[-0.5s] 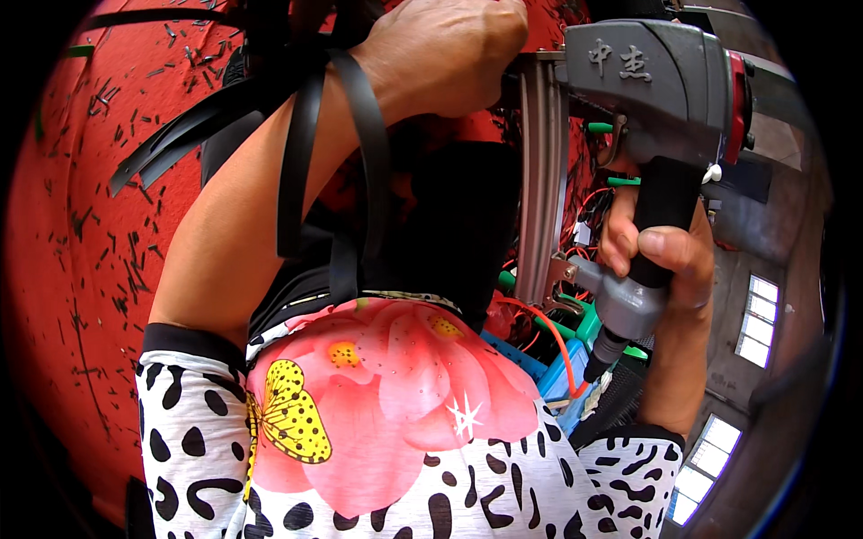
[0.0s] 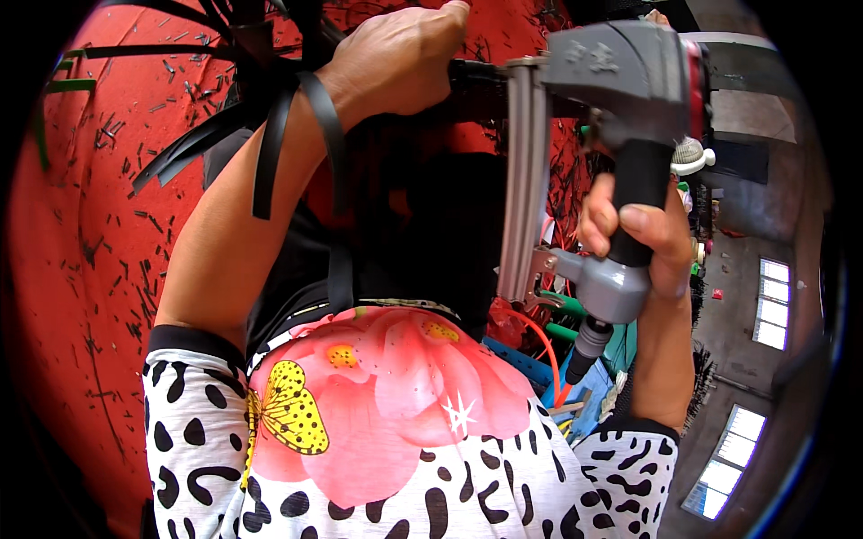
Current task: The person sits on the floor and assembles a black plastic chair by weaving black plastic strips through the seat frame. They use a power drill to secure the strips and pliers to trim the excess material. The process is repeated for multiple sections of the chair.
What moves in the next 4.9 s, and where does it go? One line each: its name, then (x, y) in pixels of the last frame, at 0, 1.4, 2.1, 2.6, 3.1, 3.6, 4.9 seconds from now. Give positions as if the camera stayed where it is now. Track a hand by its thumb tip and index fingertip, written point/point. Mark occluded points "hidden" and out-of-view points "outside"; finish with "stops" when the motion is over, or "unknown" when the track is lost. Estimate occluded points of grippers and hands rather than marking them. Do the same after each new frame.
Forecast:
gray pneumatic staple gun: (628, 151) (588, 356) (588, 356) (588, 356) hidden hidden hidden
yellow-handled pliers: hidden (549, 432) (610, 376) (663, 312) (495, 46) (488, 42) hidden
black woven chair frame with loose strips: (431, 110) (435, 67) (438, 64) (440, 60) (440, 59) (448, 61) (417, 83)
left hand: (428, 61)/(450, 13) outside outside (399, 12)/outside (407, 26)/(448, 4) (407, 23)/outside outside
right hand: (636, 215)/(611, 212) (548, 426)/(550, 437) (565, 424)/(572, 433) (654, 319)/(665, 313) (510, 82)/(537, 39) (512, 62)/(535, 44) (428, 41)/(436, 10)

